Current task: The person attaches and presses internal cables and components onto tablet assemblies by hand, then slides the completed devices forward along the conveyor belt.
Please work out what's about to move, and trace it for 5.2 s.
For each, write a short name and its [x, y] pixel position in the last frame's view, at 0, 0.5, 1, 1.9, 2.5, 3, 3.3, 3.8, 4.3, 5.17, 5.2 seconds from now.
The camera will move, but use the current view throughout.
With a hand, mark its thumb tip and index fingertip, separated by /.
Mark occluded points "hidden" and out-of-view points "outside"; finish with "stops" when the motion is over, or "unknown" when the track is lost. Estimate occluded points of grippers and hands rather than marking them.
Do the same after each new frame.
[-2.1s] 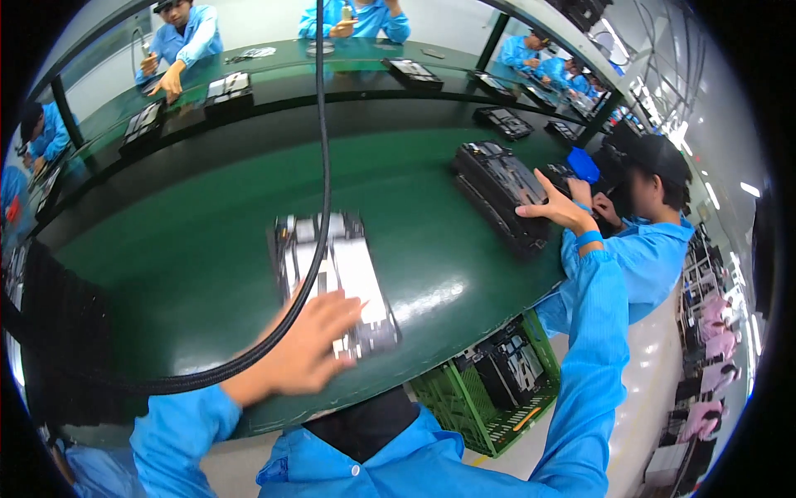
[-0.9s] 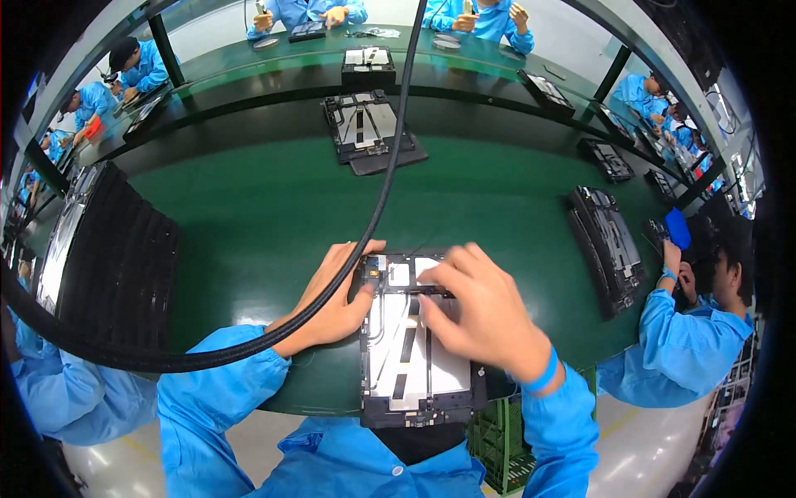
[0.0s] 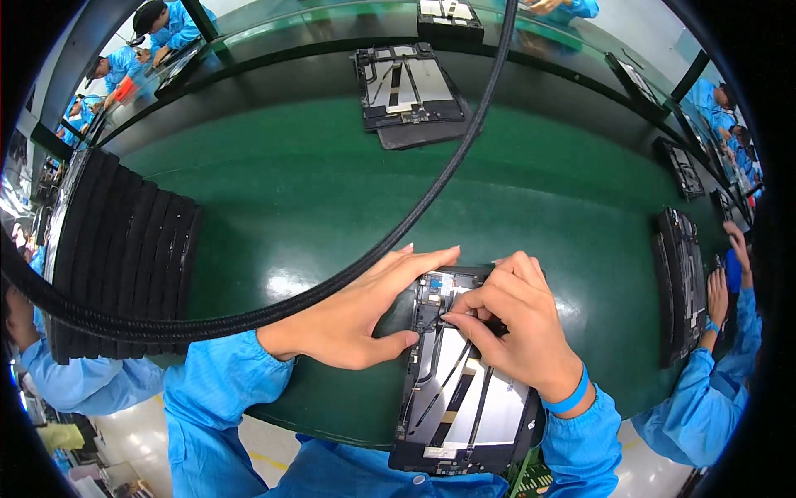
open tablet assembly on black foam pad: [465, 371] [486, 371] [504, 370] [530, 374] [534, 367] [525, 367] [522, 369] [522, 369] [521, 366] stops
left hand: [408, 342]/[454, 252] [427, 341]/[487, 256] [441, 343]/[479, 320] [467, 386]/[520, 375] [462, 370]/[482, 355] [459, 378]/[478, 362] [469, 385]/[476, 366] [486, 385]/[536, 362] [526, 418]/[565, 383] [519, 383]/[540, 361] [518, 382]/[540, 361]
right hand: [454, 322]/[466, 311] [473, 321]/[487, 316] [501, 315]/[511, 308] [522, 335]/[531, 331] [527, 339]/[536, 330] [520, 352]/[525, 338] [523, 354]/[527, 341] [559, 333]/[563, 322] [575, 331]/[575, 322] [566, 329]/[564, 319] [566, 329]/[563, 320]

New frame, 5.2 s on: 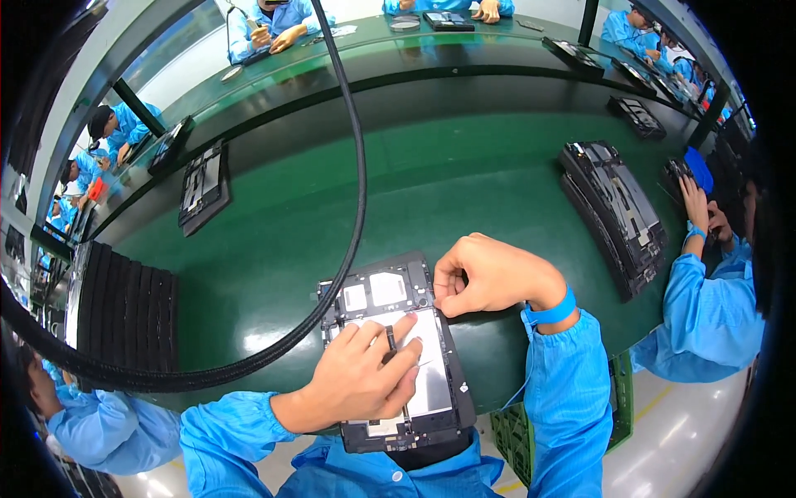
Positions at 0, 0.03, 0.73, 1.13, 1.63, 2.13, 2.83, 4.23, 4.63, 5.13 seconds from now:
open tablet assembly on black foam pad: [393, 352] [393, 352] [399, 349] [394, 345] [387, 342] [382, 340] [370, 346] [329, 368] [332, 362] [333, 359]
left hand: [405, 370]/[417, 345] [404, 369]/[416, 345] [410, 366]/[408, 345] [402, 360]/[421, 322] [397, 364]/[407, 337] [403, 361]/[410, 339] [412, 362]/[413, 336] [342, 417]/[340, 406] [336, 406]/[333, 392] [338, 401]/[332, 384]
right hand: [445, 309]/[447, 300] [445, 309]/[447, 300] [436, 306]/[438, 297] [415, 293]/[419, 285] [402, 296]/[406, 287] [408, 292]/[395, 257] [432, 311]/[409, 259] [354, 373]/[354, 364] [348, 354]/[354, 349] [346, 352]/[354, 345]

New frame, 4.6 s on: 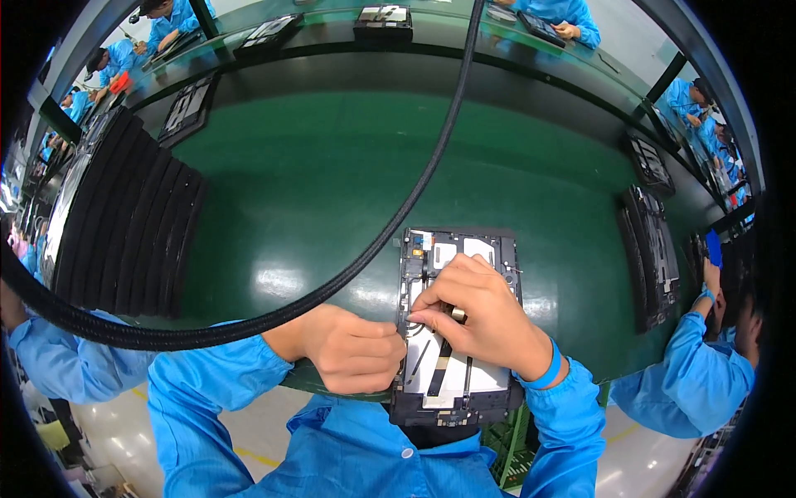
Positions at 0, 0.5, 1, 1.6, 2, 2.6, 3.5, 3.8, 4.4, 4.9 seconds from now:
open tablet assembly on black foam pad: [456, 327] [455, 323] [471, 327] [475, 321] [465, 313] [455, 311] [483, 258] [432, 107] [400, 69] [400, 69]
open tablet assembly on black foam pad: [652, 253] [652, 253] [652, 253] [652, 253] [652, 253] [652, 253] [652, 253] [650, 242] [468, 315] [438, 341]
left hand: [387, 372]/[386, 357] [388, 367]/[386, 348] [386, 357]/[387, 341] [395, 328]/[394, 309] [383, 302]/[394, 287] [385, 304]/[401, 288] [426, 362]/[459, 354] [409, 171]/[437, 163] [414, 280]/[433, 225] [371, 309]/[408, 213]
right hand: [417, 317]/[425, 313] [415, 314]/[425, 309] [413, 300]/[412, 292] [415, 273]/[411, 265] [421, 268]/[413, 252] [423, 268]/[403, 248] [638, 286]/[673, 248] [634, 283]/[678, 236] [443, 393]/[495, 305] [428, 285]/[434, 272]

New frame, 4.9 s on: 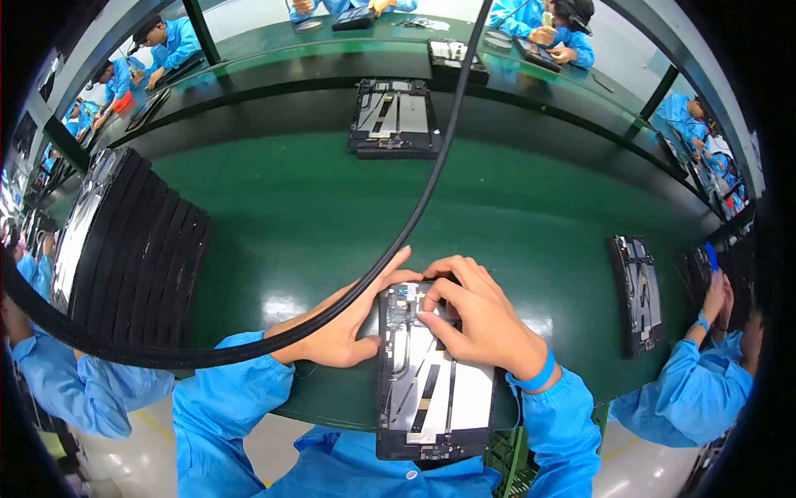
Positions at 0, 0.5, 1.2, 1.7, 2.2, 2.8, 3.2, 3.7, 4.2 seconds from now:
open tablet assembly on black foam pad: [437, 371] [430, 364] [426, 360] [426, 358] [420, 355] [429, 355] [431, 359] [433, 361] [436, 364]
left hand: [373, 341]/[408, 250] [383, 341]/[409, 246] [382, 344]/[410, 245] [380, 347]/[427, 266] [384, 342]/[419, 290] [399, 407]/[441, 398] [379, 377]/[404, 357] [376, 377]/[400, 354] [399, 384]/[396, 367]
right hand: [427, 319]/[433, 306] [428, 314]/[435, 303] [429, 317]/[438, 306] [429, 322]/[438, 312] [436, 331]/[443, 320] [434, 321]/[441, 312] [440, 332]/[445, 320] [437, 350]/[443, 339] [449, 347]/[454, 339]

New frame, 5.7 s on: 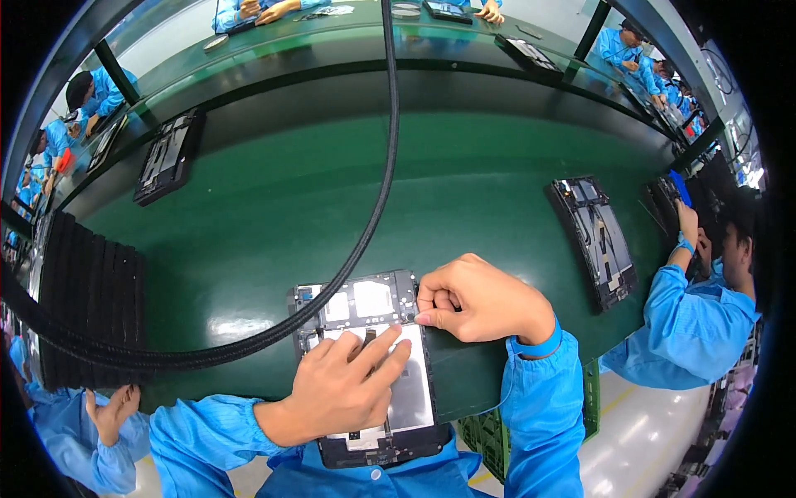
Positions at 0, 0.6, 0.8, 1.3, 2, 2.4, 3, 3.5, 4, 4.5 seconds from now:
left hand: [375, 380]/[403, 342] [380, 383]/[392, 360] [378, 382]/[390, 359] [384, 381]/[398, 352] [382, 379]/[396, 347] [382, 382]/[390, 354] [380, 380]/[383, 364] [329, 353]/[347, 318] [321, 435]/[317, 428] [320, 437]/[319, 429]
right hand: [425, 319]/[437, 318] [422, 319]/[432, 316] [398, 299]/[408, 290] [416, 308]/[414, 299] [388, 304]/[384, 291] [416, 325]/[384, 273] [421, 329]/[380, 278] [431, 332]/[387, 283] [353, 397]/[341, 385] [383, 421]/[363, 414]

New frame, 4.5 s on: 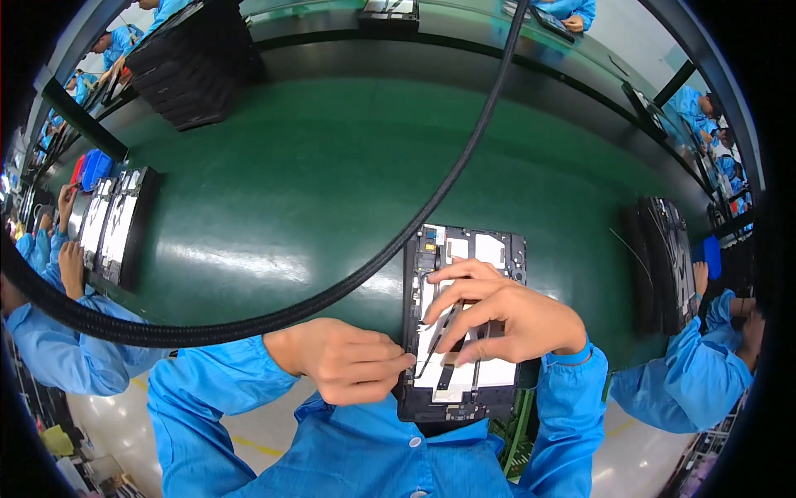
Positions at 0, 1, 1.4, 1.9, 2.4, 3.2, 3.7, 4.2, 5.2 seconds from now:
open tablet assembly on black foam pad: [463, 324] [461, 325] [462, 324] [462, 325] [462, 324] [459, 325] [460, 325] [457, 326] [470, 104]
left hand: [385, 378]/[385, 368] [384, 349]/[382, 342] [385, 342]/[383, 336] [381, 343]/[383, 331] [387, 338]/[387, 329] [381, 300]/[399, 285] [383, 303]/[393, 287] [380, 299]/[387, 287] [446, 152]/[477, 134]
right hand: [460, 370]/[446, 358] [422, 313]/[423, 301] [421, 312]/[424, 300] [421, 297]/[427, 288] [417, 295]/[423, 284] [431, 267]/[436, 263] [432, 261]/[441, 260] [432, 258]/[440, 255] [647, 295]/[676, 244]

